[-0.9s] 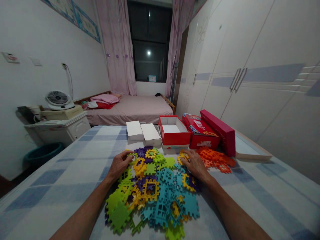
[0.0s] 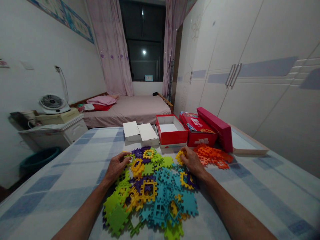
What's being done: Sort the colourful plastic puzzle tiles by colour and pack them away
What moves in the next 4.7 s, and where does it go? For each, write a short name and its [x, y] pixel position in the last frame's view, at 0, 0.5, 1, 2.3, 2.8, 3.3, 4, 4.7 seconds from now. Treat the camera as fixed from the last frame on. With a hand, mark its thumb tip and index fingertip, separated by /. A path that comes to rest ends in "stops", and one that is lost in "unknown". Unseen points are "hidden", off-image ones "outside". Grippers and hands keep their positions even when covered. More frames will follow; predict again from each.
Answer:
bunch of yellow puzzle tiles: [181, 157] [187, 181] [179, 166] [179, 200] [175, 197] [179, 172] [176, 166] [181, 180]
right hand: [183, 156]/[181, 152] [190, 178]/[186, 178] [181, 162]/[181, 162] [184, 197]/[178, 196] [179, 194]/[173, 190] [183, 168]/[178, 166] [178, 160]/[180, 163] [182, 175]/[177, 170]

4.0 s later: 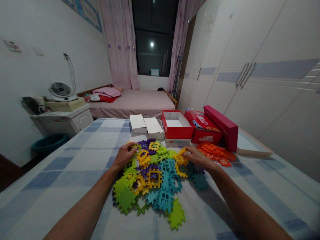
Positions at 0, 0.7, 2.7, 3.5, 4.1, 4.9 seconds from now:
bunch of yellow puzzle tiles: [181, 159] [185, 172] [247, 161] stops
yellow tile with rounded opening: [143, 158] [143, 158] [143, 158] [146, 159] [143, 150] [147, 150]
left hand: [138, 148]/[139, 145] [138, 148]/[139, 145] [140, 149]/[141, 147] [149, 166]/[149, 153] [142, 152]/[144, 147] [145, 147]/[147, 142]
right hand: [183, 154]/[185, 157] [186, 168]/[181, 163] [255, 152]/[259, 148] [155, 147]/[154, 144] [161, 150]/[161, 149] [148, 149]/[150, 144]

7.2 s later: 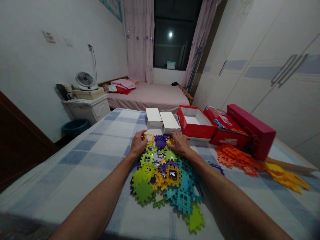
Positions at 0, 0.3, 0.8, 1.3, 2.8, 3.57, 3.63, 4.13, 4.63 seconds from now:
thin yellow frame tile: [149, 139] [146, 137] [147, 138] [146, 138] [155, 143] [279, 172] [295, 176] hidden hidden
yellow square frame tile: [173, 175] [173, 175] [173, 179] [160, 187] [155, 144] [278, 172] [295, 176] hidden hidden
left hand: [146, 139]/[147, 131] [144, 137]/[144, 131] [144, 137]/[145, 132] [144, 137]/[144, 131] [159, 137]/[163, 135] [151, 136]/[151, 136] [152, 137]/[152, 137] [161, 149]/[161, 149] [165, 161]/[162, 157]
right hand: [168, 143]/[171, 134] [178, 131]/[177, 128] [171, 189]/[166, 170] [162, 185]/[153, 180] [158, 149]/[156, 136] unknown

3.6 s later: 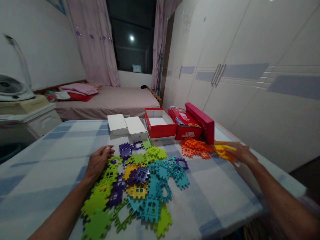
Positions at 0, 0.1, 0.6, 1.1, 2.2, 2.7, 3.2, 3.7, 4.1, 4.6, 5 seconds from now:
thin yellow frame tile: [218, 152] [227, 152] hidden hidden hidden hidden hidden hidden hidden hidden hidden
yellow square frame tile: [217, 152] [227, 152] hidden hidden hidden hidden hidden hidden hidden hidden hidden
solid yellow puzzle tile: hidden hidden hidden hidden hidden hidden hidden [131, 168] [131, 166] [131, 164] [129, 153]
stack of yellow puzzle tiles: [130, 171] [130, 171] [130, 171] hidden [136, 169] [143, 162] [147, 160] [153, 152] [137, 189] [137, 184] [141, 173]
left hand: [113, 147]/[115, 147] [115, 148]/[117, 147] [127, 159]/[127, 158] [132, 170]/[129, 167] [134, 178]/[134, 166] [136, 185]/[135, 169] [136, 173]/[134, 174] [135, 172]/[139, 164] [133, 164]/[137, 164] [134, 170]/[137, 158] [127, 158]/[130, 151]

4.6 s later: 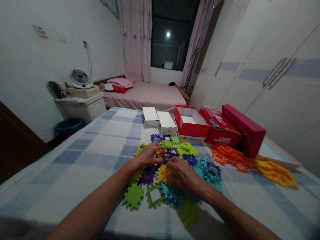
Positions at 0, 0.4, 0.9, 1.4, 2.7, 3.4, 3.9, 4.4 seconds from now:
solid yellow puzzle tile: [160, 154] [159, 144] [154, 135] [154, 136] [156, 139] stops
stack of yellow puzzle tiles: [165, 173] [169, 164] [162, 174] [176, 158] [175, 149] [174, 179] [178, 165] [173, 170]
left hand: [162, 160]/[165, 150] [158, 147]/[160, 142] [154, 139]/[154, 139] [154, 140]/[155, 140] [156, 141]/[157, 142] [156, 142]/[156, 143] stops
right hand: [170, 173]/[169, 172] [172, 166]/[173, 166] [164, 177]/[165, 174] [183, 160]/[181, 160] [178, 151]/[175, 146] [174, 174]/[172, 173] [179, 163]/[178, 163] unknown

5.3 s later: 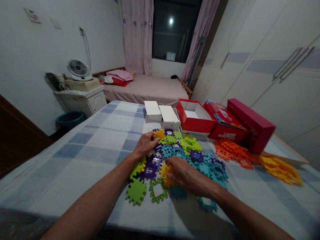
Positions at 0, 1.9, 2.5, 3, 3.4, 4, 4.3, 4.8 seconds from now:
solid yellow puzzle tile: [159, 135] [294, 171] hidden hidden hidden hidden hidden hidden
stack of yellow puzzle tiles: [167, 173] [294, 171] hidden hidden hidden hidden hidden hidden
solid yellow puzzle tile: [165, 172] [293, 171] hidden hidden hidden hidden hidden hidden
solid lime green tile: hidden [135, 170] [135, 170] [135, 167] [169, 147] hidden hidden hidden
yellow lattice tile: hidden [147, 161] [147, 161] [147, 161] [147, 161] [150, 155] stops
left hand: [158, 138]/[159, 138] [148, 132]/[148, 128] [141, 130]/[142, 127] [139, 129]/[140, 126] [141, 129]/[141, 126] stops
right hand: [171, 175]/[167, 169] [310, 169]/[307, 169] [240, 151]/[237, 145] [137, 177]/[133, 158] [174, 148]/[170, 144] [152, 163]/[153, 157] [164, 154]/[158, 149] [153, 160]/[152, 155]

